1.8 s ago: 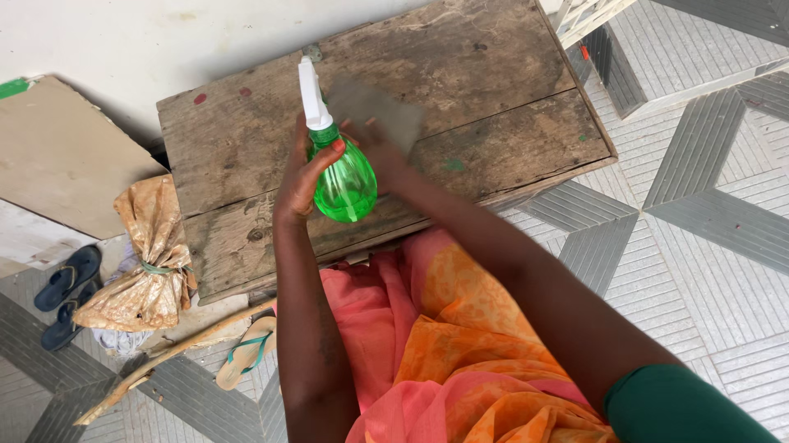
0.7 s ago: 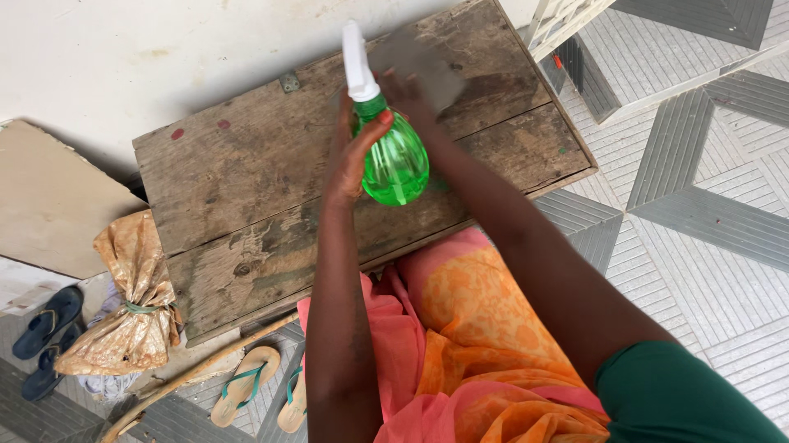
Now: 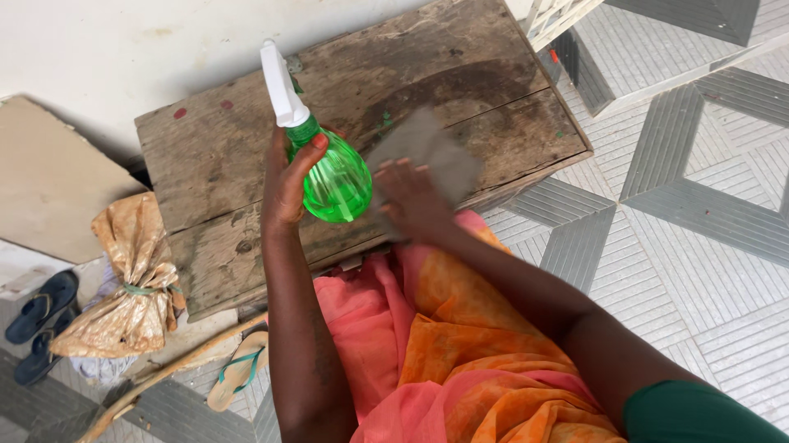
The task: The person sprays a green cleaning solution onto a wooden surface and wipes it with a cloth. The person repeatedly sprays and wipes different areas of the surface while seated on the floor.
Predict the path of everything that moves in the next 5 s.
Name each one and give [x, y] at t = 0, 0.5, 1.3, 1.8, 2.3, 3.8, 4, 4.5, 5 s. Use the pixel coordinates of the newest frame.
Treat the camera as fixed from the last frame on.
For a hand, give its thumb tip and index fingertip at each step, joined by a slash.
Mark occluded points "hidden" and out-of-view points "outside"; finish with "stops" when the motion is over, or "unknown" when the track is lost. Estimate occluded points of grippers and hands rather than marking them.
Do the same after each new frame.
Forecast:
green spray bottle: [324, 161] [306, 172] [195, 189] [198, 194] [249, 185] [344, 143] [348, 141] [359, 141] [359, 151]
gray cloth: [422, 167] [364, 99] [346, 72] [256, 261] [554, 105] [363, 98] [279, 139] [486, 44] [535, 134]
left hand: [323, 135]/[314, 110] [301, 147]/[279, 114] [168, 165]/[146, 140] [168, 171]/[138, 149] [233, 155]/[194, 131] [349, 116]/[301, 78] [354, 112]/[303, 73] [371, 115]/[325, 72] [370, 122]/[325, 80]
right hand: [387, 211]/[383, 179] [348, 127]/[339, 99] [309, 92]/[310, 58] [263, 313]/[227, 298] [517, 111]/[525, 83] [332, 144]/[326, 108] [298, 158]/[280, 127] [462, 45]/[470, 16] [510, 138]/[527, 105]

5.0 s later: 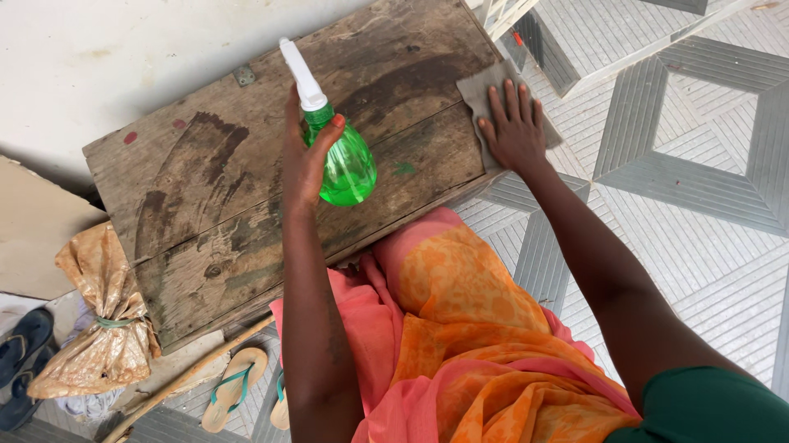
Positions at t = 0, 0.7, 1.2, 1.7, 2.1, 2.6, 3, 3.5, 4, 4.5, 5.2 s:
green spray bottle: [337, 148] [339, 137] [347, 138] [339, 140] [330, 149] [314, 157] [316, 153] [322, 153] [325, 153] [324, 153] [320, 158]
gray cloth: [505, 113] [487, 61] [477, 46] [468, 32] [494, 73] [430, 147] [364, 181] [461, 49] [250, 159] [382, 38] [476, 60]
left hand: [344, 117]/[294, 82] [351, 109]/[303, 74] [363, 114]/[313, 71] [350, 114]/[302, 78] [338, 121]/[295, 87] [322, 130]/[273, 90] [318, 126]/[270, 93] [330, 129]/[278, 89] [337, 130]/[275, 86] [335, 129]/[273, 88] [331, 137]/[267, 95]
right hand: [482, 120]/[494, 87] [462, 68]/[482, 34] unknown

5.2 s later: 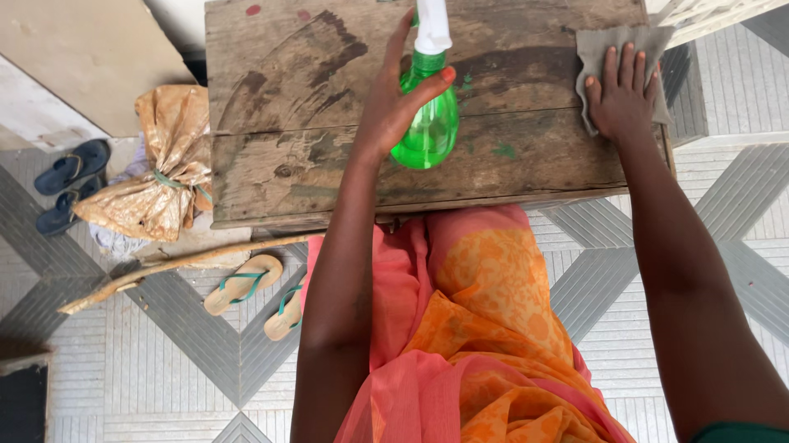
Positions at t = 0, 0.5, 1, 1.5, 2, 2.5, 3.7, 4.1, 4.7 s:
green spray bottle: [427, 101] [425, 101] [410, 98] [389, 100] [379, 98] [367, 88] [395, 95] [405, 88] [403, 86]
gray cloth: [621, 74] [493, 127] [342, 106] [320, 67] [262, 116] [331, 33] [638, 90] [332, 131] [573, 72]
left hand: [450, 83]/[406, 14] [449, 82]/[406, 15] [434, 80]/[387, 11] [418, 83]/[365, 7] [404, 78]/[345, 3] [393, 79]/[334, 3] [415, 75]/[358, 9] [424, 66]/[366, 1] [422, 59]/outside
right hand: [592, 79]/[614, 48] [443, 168]/[446, 131] [344, 152]/[330, 120] [305, 115]/[292, 82] [252, 141]/[231, 116] [307, 33]/[307, 4] [609, 89]/[629, 60] [337, 165]/[325, 132] [540, 78]/[546, 45]

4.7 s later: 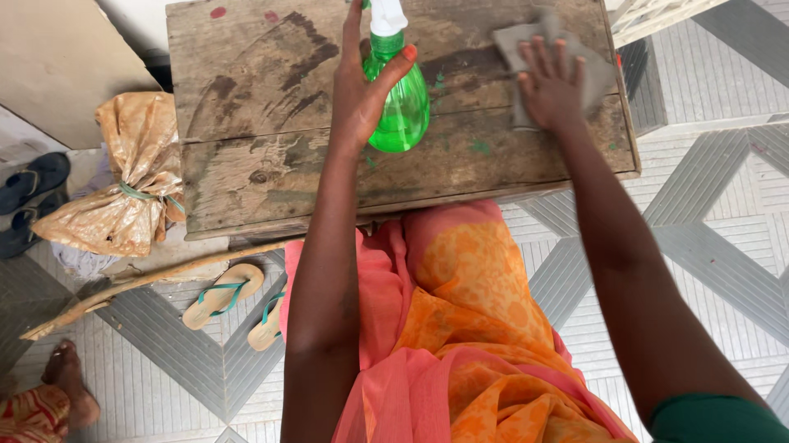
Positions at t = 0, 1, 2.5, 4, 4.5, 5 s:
green spray bottle: [393, 84] [386, 83] [391, 76] [407, 85] stops
gray cloth: [552, 69] [368, 168] [323, 162] [446, 51] [582, 42] [360, 38]
left hand: [411, 57]/outside [391, 44]/[365, 16] [402, 51]/outside [424, 54]/outside stops
right hand: [522, 75]/[526, 43] [344, 207]/[318, 183] [316, 213]/[289, 189] [393, 88]/[387, 57] [531, 22]/outside [351, 73]/[337, 39]

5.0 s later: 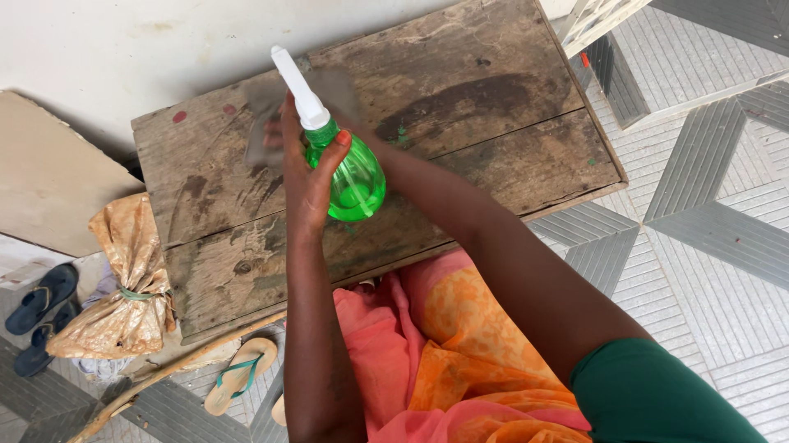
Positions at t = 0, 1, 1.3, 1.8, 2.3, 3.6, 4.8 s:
green spray bottle: [340, 161] [334, 175] [331, 182] [326, 184] [324, 176] [306, 180] [337, 172]
gray cloth: [296, 113] [511, 152] [342, 254] [451, 88] [238, 202] [238, 270] [284, 258]
left hand: [348, 134]/[291, 92] [341, 149]/[285, 105] [340, 153]/[277, 109] [335, 163]/[268, 115] [336, 159]/[263, 109] [313, 158]/[232, 119] [347, 153]/[271, 111]
right hand: [296, 146]/[275, 119] [458, 182]/[466, 142] [331, 294]/[312, 268] [401, 100]/[409, 66] [226, 239]/[201, 214] [246, 331]/[214, 304] [280, 304]/[252, 283]

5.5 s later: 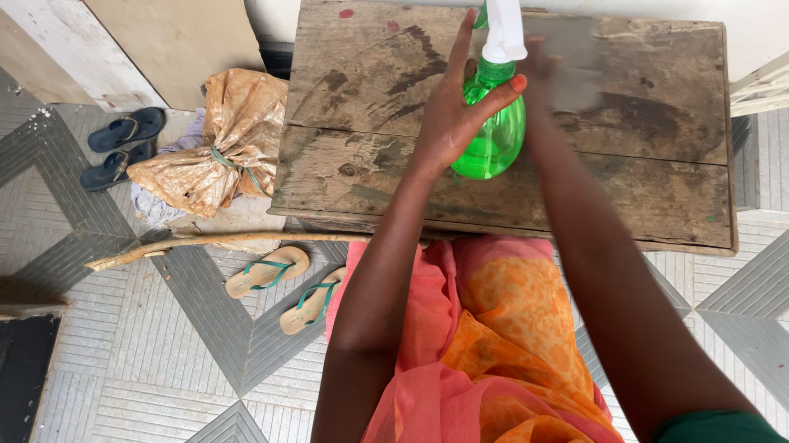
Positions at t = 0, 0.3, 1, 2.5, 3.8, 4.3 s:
green spray bottle: [492, 106] [482, 101] [477, 100] [483, 107] [478, 109] [488, 109]
gray cloth: [555, 66] [338, 156] [650, 97] [386, 165] [557, 121] [331, 187]
left hand: [522, 90]/[462, 11] [512, 84]/[449, 9] [505, 85]/[443, 13] [515, 93]/[456, 18] [511, 90]/[446, 15] [519, 95]/[460, 18]
right hand: [488, 78]/[508, 42] [322, 196]/[304, 162] [610, 88]/[634, 61] [374, 210]/[358, 181] [513, 129]/[523, 95] [320, 231]/[298, 201]

